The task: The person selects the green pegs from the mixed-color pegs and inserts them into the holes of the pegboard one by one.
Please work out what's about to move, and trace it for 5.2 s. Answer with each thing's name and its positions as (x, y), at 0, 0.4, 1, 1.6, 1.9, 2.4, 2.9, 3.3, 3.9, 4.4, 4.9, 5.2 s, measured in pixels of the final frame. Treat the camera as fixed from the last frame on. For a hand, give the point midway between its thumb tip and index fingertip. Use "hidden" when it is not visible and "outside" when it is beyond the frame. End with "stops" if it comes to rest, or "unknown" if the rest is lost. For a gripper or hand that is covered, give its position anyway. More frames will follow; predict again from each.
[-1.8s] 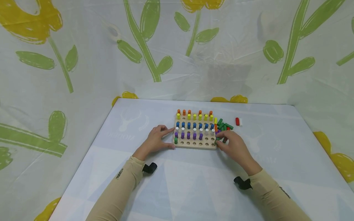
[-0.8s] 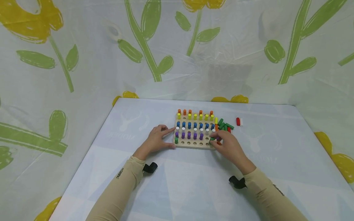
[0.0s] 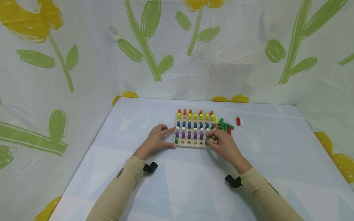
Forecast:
green wooden peg: (208, 139) (205, 139) (202, 139) (198, 139) (196, 140) (192, 140) (189, 140) (186, 140) (183, 140) stops
right hand: (205, 140) (203, 140) (199, 141) (196, 141) (193, 141) (190, 141) (185, 141) (183, 141) (181, 140) (181, 141) (183, 141) (185, 142)

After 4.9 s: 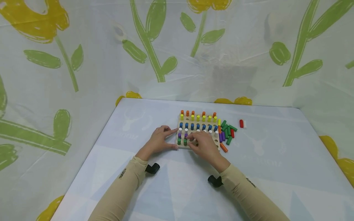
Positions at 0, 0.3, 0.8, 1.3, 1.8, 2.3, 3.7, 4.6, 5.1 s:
right hand: (186, 142) (187, 143) (192, 144) (196, 145) (200, 144) (205, 144) (214, 142) (222, 142) (226, 141)

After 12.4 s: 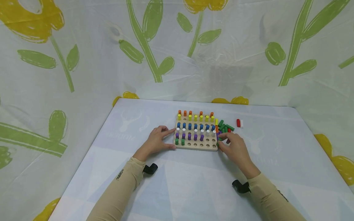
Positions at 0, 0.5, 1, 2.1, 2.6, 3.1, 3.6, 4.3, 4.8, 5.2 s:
green wooden peg: (220, 139) (217, 140) (214, 140) (207, 141) (204, 140) (202, 140) (199, 141) (194, 141) (192, 142) (191, 142)
right hand: (218, 141) (215, 141) (212, 141) (205, 142) (202, 143) (199, 143) (196, 142) (192, 142) stops

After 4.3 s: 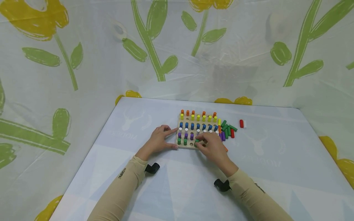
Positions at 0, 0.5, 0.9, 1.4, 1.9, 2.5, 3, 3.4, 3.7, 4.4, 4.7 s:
right hand: (194, 143) (193, 142) (192, 142) (191, 143) (191, 142) (194, 143) (197, 144) (200, 144) (201, 144) (204, 144) (207, 143)

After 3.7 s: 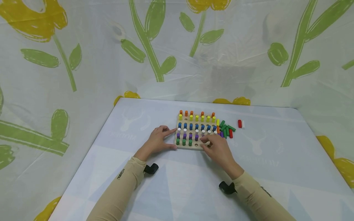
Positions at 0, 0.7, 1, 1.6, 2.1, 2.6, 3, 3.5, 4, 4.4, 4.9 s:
right hand: (199, 144) (203, 144) (206, 143) (209, 143) (212, 141) (216, 141) (219, 141) (221, 139) (225, 136) stops

